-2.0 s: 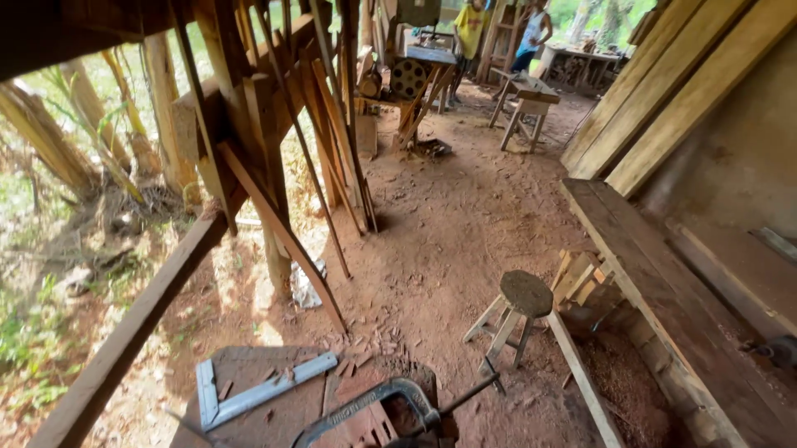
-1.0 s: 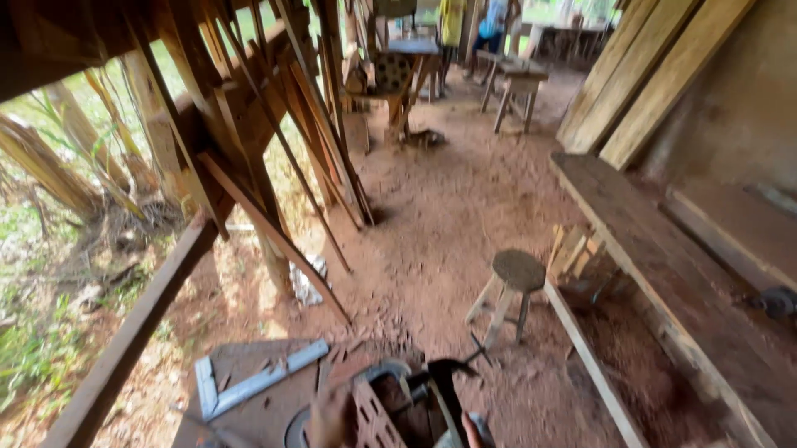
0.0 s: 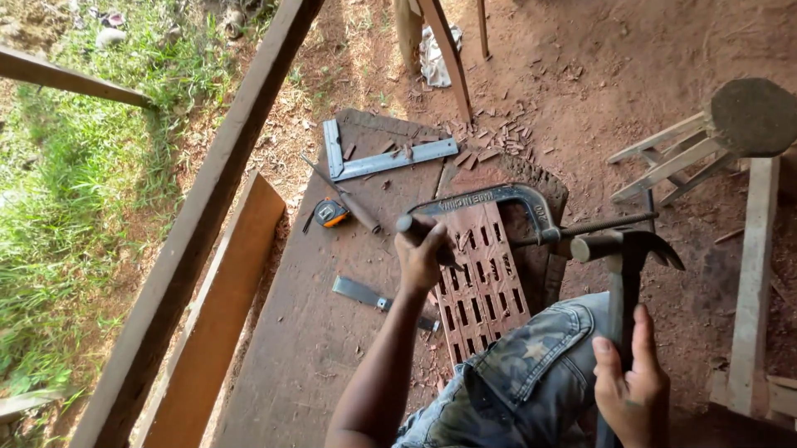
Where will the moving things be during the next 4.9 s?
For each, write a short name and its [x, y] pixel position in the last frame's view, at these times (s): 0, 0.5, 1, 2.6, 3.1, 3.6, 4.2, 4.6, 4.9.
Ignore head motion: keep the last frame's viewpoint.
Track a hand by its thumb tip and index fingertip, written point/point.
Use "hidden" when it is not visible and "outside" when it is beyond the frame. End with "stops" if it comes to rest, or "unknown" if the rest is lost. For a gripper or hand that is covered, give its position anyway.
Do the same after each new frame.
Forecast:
claw hammer: [621, 311] [621, 308] [621, 309] hidden [573, 299] [572, 302] [567, 314] [561, 313] [562, 310]
narrow chisel with wooden handle: [431, 244] [428, 253] [434, 257] hidden [461, 256] [455, 234] [443, 221] [448, 223] [463, 217]
left hand: [442, 227]/[436, 226] [431, 242]/[428, 240] [440, 245]/[439, 244] [537, 196]/[536, 181] [477, 248]/[481, 242] [458, 215]/[454, 237] [446, 196]/[449, 200] [445, 192]/[451, 191] [492, 207]/[483, 210]

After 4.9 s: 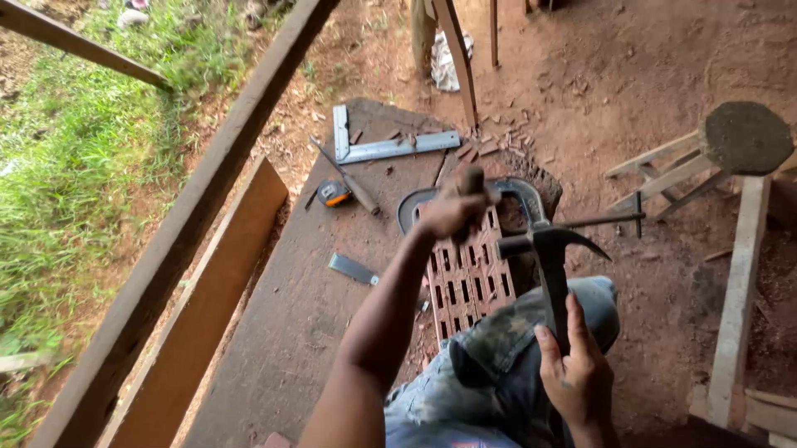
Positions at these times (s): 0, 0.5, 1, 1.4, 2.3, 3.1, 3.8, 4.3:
narrow chisel with wooden handle: [467, 207] [400, 320] [413, 340] stops
wide chisel with dark handle: [366, 275] [366, 275] [382, 282] [388, 239] [446, 223] [462, 247] [458, 247] [444, 257]
left hand: [495, 198]/[486, 202] [424, 320]/[431, 325] [397, 308]/[412, 279] [400, 233]/[399, 227] [471, 204]/[460, 205] [458, 235]/[450, 213] [469, 230]/[463, 234] [462, 241]/[455, 245]

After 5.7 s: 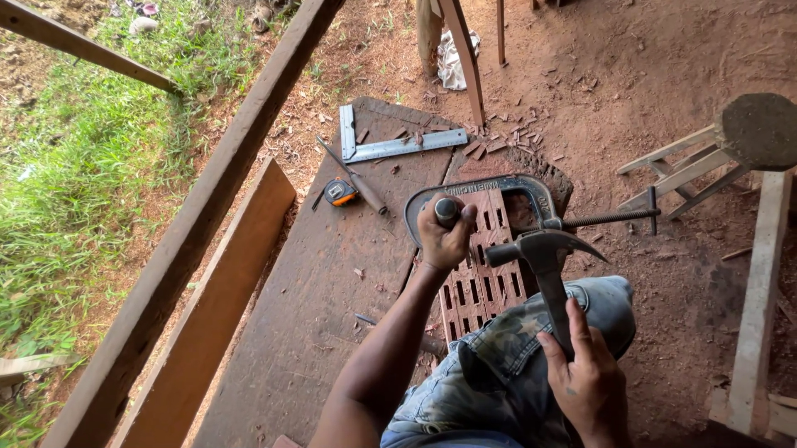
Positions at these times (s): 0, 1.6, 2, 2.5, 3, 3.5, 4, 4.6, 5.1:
claw hammer: [555, 302] [498, 294] [549, 298] [545, 303] [630, 317] [539, 310] [539, 308] [541, 312] [690, 414]
wide chisel with dark handle: [451, 224] [448, 268] [430, 228] [439, 230] [454, 252] [425, 246] [432, 243] [451, 244] [460, 242]
left hand: [474, 206]/[465, 216] [480, 240]/[476, 242] [435, 200]/[432, 207] [456, 203]/[449, 215] [479, 236]/[468, 242] [443, 237]/[444, 237] [456, 229]/[445, 237] [477, 232]/[465, 238] [484, 229]/[471, 237]
right hand: [544, 338]/[576, 300] [502, 335]/[517, 283] [540, 335]/[563, 294] [535, 339]/[561, 299] [589, 354]/[628, 310] [530, 346]/[551, 302] [530, 347]/[553, 300] [529, 352]/[554, 309] [728, 412]/[710, 374]

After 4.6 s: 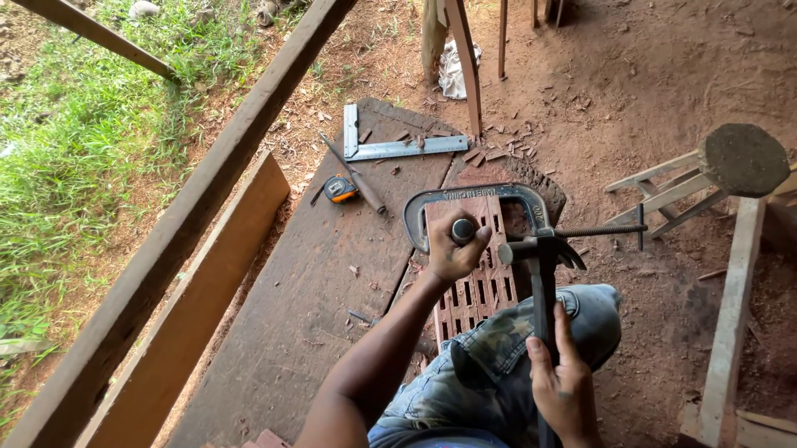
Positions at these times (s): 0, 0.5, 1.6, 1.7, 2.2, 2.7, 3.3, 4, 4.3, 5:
claw hammer: [544, 309] [691, 401] [545, 300] [546, 299] [540, 302] [564, 294] [559, 284] [559, 291] [561, 293] [568, 292]
wide chisel with dark handle: [462, 239] [469, 238] [446, 225] [446, 224] [451, 224] [451, 232] [458, 236] [445, 212] [446, 192] [496, 231]
left hand: [489, 229]/[475, 234] [494, 226]/[480, 234] [470, 207]/[464, 220] [470, 206]/[465, 220] [473, 204]/[464, 215] [474, 223]/[463, 233] [488, 230]/[481, 228] [470, 200]/[463, 204] [483, 189]/[471, 168] [523, 249]/[519, 239]
right hand: [531, 346]/[556, 307] [727, 399]/[710, 366] [535, 333]/[561, 294] [535, 333]/[561, 295] [530, 335]/[555, 296] [547, 335]/[577, 289] [549, 338]/[569, 293] [545, 321]/[570, 285] [548, 324]/[574, 286] [553, 326]/[581, 289]

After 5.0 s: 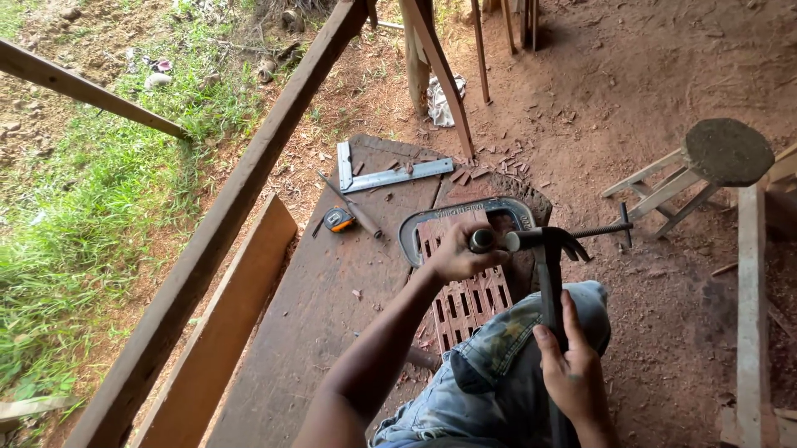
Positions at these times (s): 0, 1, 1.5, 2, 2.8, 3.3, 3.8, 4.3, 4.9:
claw hammer: [552, 299] [554, 300] [636, 294] [529, 288] [537, 302] [549, 302] [549, 306] [550, 304] [649, 317]
wide chisel with dark handle: [476, 246] [479, 245] [478, 251] [473, 248] [472, 271] [461, 234] [463, 232] [464, 236] [465, 250]
left hand: [504, 261]/[499, 252] [503, 251]/[501, 246] [500, 259]/[490, 258] [502, 251]/[505, 246] [494, 278]/[477, 279] [485, 230]/[475, 234] [491, 223]/[484, 228] [491, 229]/[486, 232] [488, 252]/[477, 252]
right hand: [540, 333]/[565, 294] [543, 332]/[568, 294] [608, 329]/[651, 275] [536, 320]/[551, 277] [530, 336]/[547, 297] [537, 340]/[561, 301] [536, 342]/[560, 302] [536, 343]/[561, 302] [600, 347]/[648, 302]

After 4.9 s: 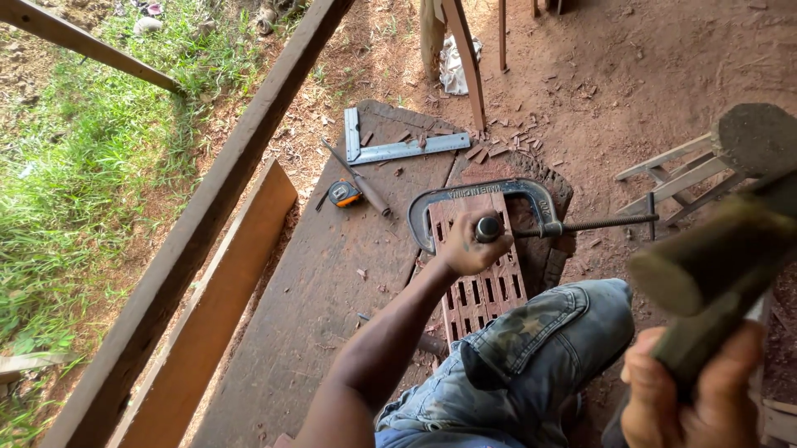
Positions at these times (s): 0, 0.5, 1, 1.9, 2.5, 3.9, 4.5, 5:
claw hammer: [697, 333] [636, 309] [566, 287] [600, 289] [602, 285] [580, 291] [579, 290] [635, 282]
narrow chisel with wooden handle: [425, 343] [425, 343] [425, 343] [415, 331] [382, 316] [479, 233] [495, 241] [492, 241]
wide chisel with dark handle: [483, 236] [482, 241] [475, 267] [397, 277] stops
left hand: [508, 240]/[496, 240] [504, 247]/[492, 246] [500, 268]/[486, 270] [420, 316]/[432, 305] [391, 308]/[395, 307] [509, 241]/[505, 239] [521, 256]/[527, 248] [518, 256]/[512, 252]
right hand: [633, 357]/[703, 320] [600, 361]/[628, 305] [552, 322]/[574, 274] [587, 310]/[597, 265] [591, 315]/[603, 271] [564, 324]/[589, 281] [564, 324]/[587, 279] [597, 324]/[638, 277]

